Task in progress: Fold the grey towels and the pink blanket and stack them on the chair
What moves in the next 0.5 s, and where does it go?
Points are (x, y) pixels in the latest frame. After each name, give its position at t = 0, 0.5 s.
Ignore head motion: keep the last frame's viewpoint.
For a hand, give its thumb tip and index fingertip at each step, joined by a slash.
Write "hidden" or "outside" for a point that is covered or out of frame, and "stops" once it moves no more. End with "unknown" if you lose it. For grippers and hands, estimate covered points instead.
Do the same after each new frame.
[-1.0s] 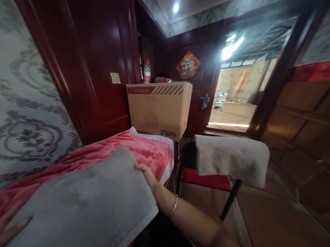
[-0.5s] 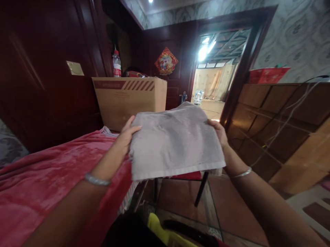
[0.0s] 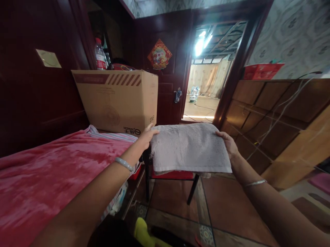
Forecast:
right hand: (214, 130)/(204, 136) (209, 135)/(208, 136)

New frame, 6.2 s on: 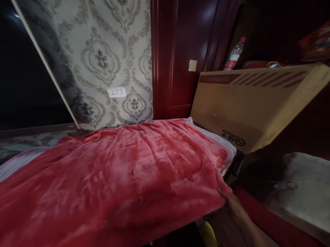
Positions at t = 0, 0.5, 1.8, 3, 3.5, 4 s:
pink fleece blanket: (111, 180) (132, 161) (134, 163) (136, 150) (140, 162) (145, 155)
right hand: (214, 188)/(212, 190) (215, 155)/(212, 157) (206, 137)/(206, 136) (178, 114)/(177, 111) (179, 119)/(180, 113) (176, 122)/(176, 118)

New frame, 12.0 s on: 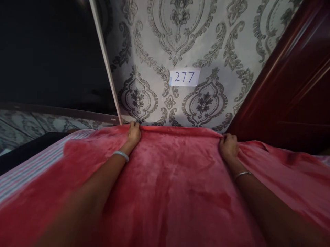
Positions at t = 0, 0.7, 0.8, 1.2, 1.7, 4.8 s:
pink fleece blanket: (173, 189) (159, 202) (159, 203) (159, 211) (155, 205) outside
left hand: (138, 131)/(140, 127) (98, 155)/(100, 148) (92, 155)/(94, 148) (51, 172)/(55, 175) (58, 159)/(57, 154) (110, 207)/(113, 183)
right hand: (222, 139)/(221, 137) (192, 168)/(189, 157) (192, 167)/(190, 157) (193, 167)/(190, 157) (194, 167)/(191, 156) outside

